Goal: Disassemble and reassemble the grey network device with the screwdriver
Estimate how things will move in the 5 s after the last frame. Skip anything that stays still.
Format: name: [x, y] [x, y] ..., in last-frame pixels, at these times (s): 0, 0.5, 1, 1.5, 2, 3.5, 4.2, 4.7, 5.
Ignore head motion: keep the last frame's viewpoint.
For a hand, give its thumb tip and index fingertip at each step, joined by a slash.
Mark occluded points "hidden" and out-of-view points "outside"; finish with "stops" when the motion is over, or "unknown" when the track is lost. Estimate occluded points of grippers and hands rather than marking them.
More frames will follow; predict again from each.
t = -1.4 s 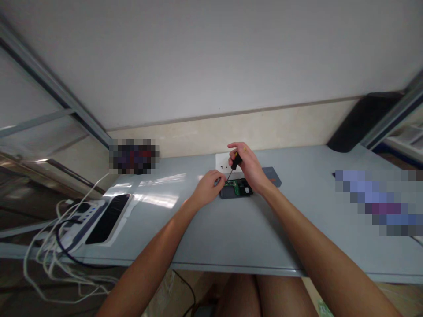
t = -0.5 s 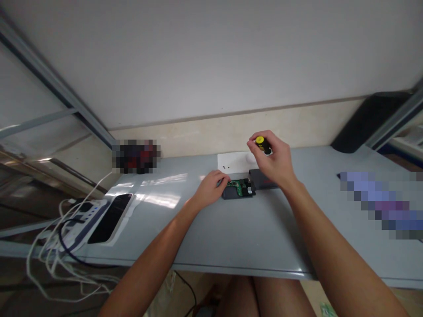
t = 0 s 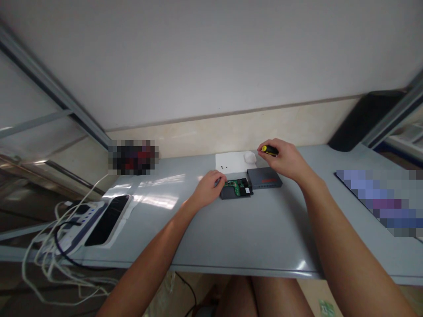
black and yellow screwdriver: [268, 151] [270, 159] [270, 165] [267, 171] [268, 171] [244, 180] [267, 152] [247, 156] [246, 158]
grey metal device cover: [264, 178] [264, 178] [264, 178] [262, 177] [260, 176] [237, 184] [241, 180] [238, 178] [238, 178]
left hand: [225, 179]/[226, 185] [225, 179]/[227, 184] [226, 178]/[227, 184] [227, 177]/[228, 179] [228, 203]/[231, 176] [233, 204]/[231, 175] [231, 179]/[232, 187] [222, 169]/[228, 184] [218, 168]/[229, 176]
right hand: [260, 154]/[258, 153] [262, 165]/[257, 160] [264, 174]/[257, 163] [263, 187]/[254, 169] [263, 184]/[257, 171] [239, 197]/[234, 183] [265, 135]/[260, 148] [255, 143]/[249, 154] [250, 147]/[246, 157]

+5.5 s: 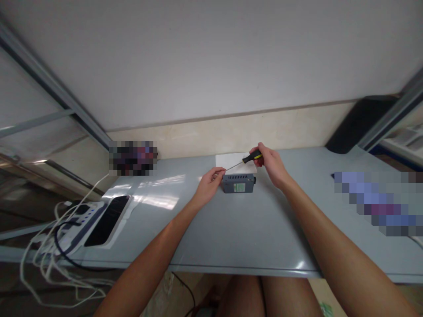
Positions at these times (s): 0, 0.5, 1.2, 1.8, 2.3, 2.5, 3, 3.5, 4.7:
black and yellow screwdriver: [249, 158] [248, 159] [249, 157] [248, 158] [247, 158] [248, 157] [258, 155] [256, 158] [252, 160]
small black screw: [225, 171] [226, 173] [224, 172] [223, 172] [222, 171] [222, 170] [230, 171] [232, 176] [230, 178]
left hand: [224, 172]/[226, 172] [225, 172]/[227, 176] [226, 173]/[224, 177] [225, 173]/[223, 177] [224, 171]/[221, 173] [222, 169]/[222, 170] [228, 180]/[228, 177] [223, 177]/[225, 175] [228, 179]/[227, 176]
right hand: [259, 140]/[250, 155] [255, 141]/[248, 156] [258, 140]/[251, 154] [256, 141]/[249, 155] [257, 139]/[248, 154] [260, 136]/[251, 151] [274, 130]/[262, 148] [267, 133]/[257, 153] [257, 137]/[250, 156]

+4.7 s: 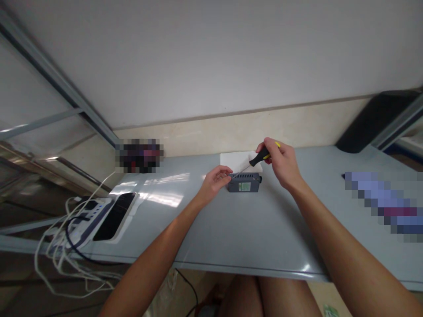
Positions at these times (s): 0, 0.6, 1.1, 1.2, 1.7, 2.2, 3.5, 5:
black and yellow screwdriver: [258, 158] [257, 158] [252, 154] [250, 154] [246, 154] [243, 155] [262, 150] [260, 148]
grey network device body with circuit board: [244, 184] [244, 183] [243, 184] [243, 184] [243, 184] [243, 184] [244, 184] [234, 182]
grey metal device cover: [244, 176] [244, 176] [243, 176] [243, 176] [243, 176] [243, 177] [244, 177] [234, 175]
small black screw: [235, 176] [236, 175] [234, 176] [233, 176] [232, 177] [233, 177] [236, 168] [232, 158]
right hand: [265, 135]/[256, 154] [262, 136]/[257, 154] [256, 141]/[254, 142] [256, 142]/[250, 140] [257, 145]/[247, 136] [247, 150]/[240, 142] [272, 132]/[261, 145] [277, 131]/[265, 142]

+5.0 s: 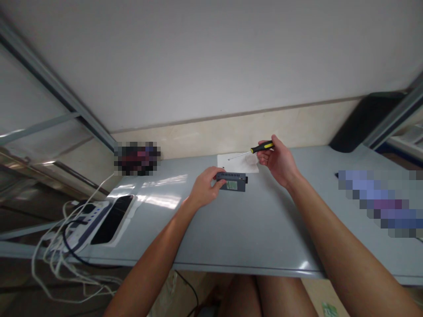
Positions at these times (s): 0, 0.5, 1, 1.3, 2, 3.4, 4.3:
black and yellow screwdriver: [256, 149] [261, 154] [264, 156] [263, 157] [261, 159] stops
small black screw: [229, 159] [238, 173] [241, 175] [241, 175] [239, 178] stops
left hand: [224, 181]/[226, 175] [233, 183]/[234, 175] [236, 182]/[235, 177] [237, 182]/[236, 176] [237, 182]/[236, 176] [238, 183]/[239, 178] [238, 182]/[240, 176]
right hand: [271, 132]/[260, 144] [270, 136]/[264, 148] [271, 141]/[266, 148] [270, 140]/[265, 150] [267, 142]/[260, 152] stops

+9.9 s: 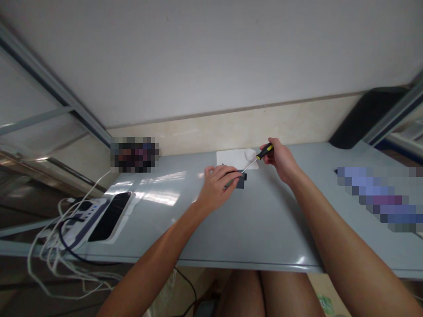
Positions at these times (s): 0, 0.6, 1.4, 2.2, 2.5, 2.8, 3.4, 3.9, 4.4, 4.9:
black and yellow screwdriver: [260, 155] [262, 155] [263, 154] [263, 155] [264, 154] [264, 153] [267, 151] [268, 151] [267, 151] [253, 154]
grey network device body with circuit board: [231, 180] [231, 180] [232, 180] [233, 179] [233, 180] [233, 180] [239, 178] [240, 183] stops
grey metal device cover: [232, 174] [233, 174] [233, 174] [234, 173] [234, 173] [233, 173] [237, 169] [240, 187] [241, 187] [241, 181]
left hand: [238, 178]/[241, 176] [238, 179]/[242, 177] [237, 179]/[242, 176] [238, 179]/[245, 175] [233, 179]/[243, 173] [222, 179]/[228, 172] [228, 171]/[227, 171] [227, 174]/[228, 176] [238, 193]/[236, 174] [232, 175]/[230, 186]
right hand: [268, 139]/[261, 149] [269, 139]/[262, 148] [273, 138]/[265, 147] [273, 139]/[264, 147] [275, 140]/[266, 147] [276, 139]/[266, 147] [279, 136]/[270, 145] [280, 137]/[270, 145] [279, 138]/[269, 146] [263, 139]/[256, 149]

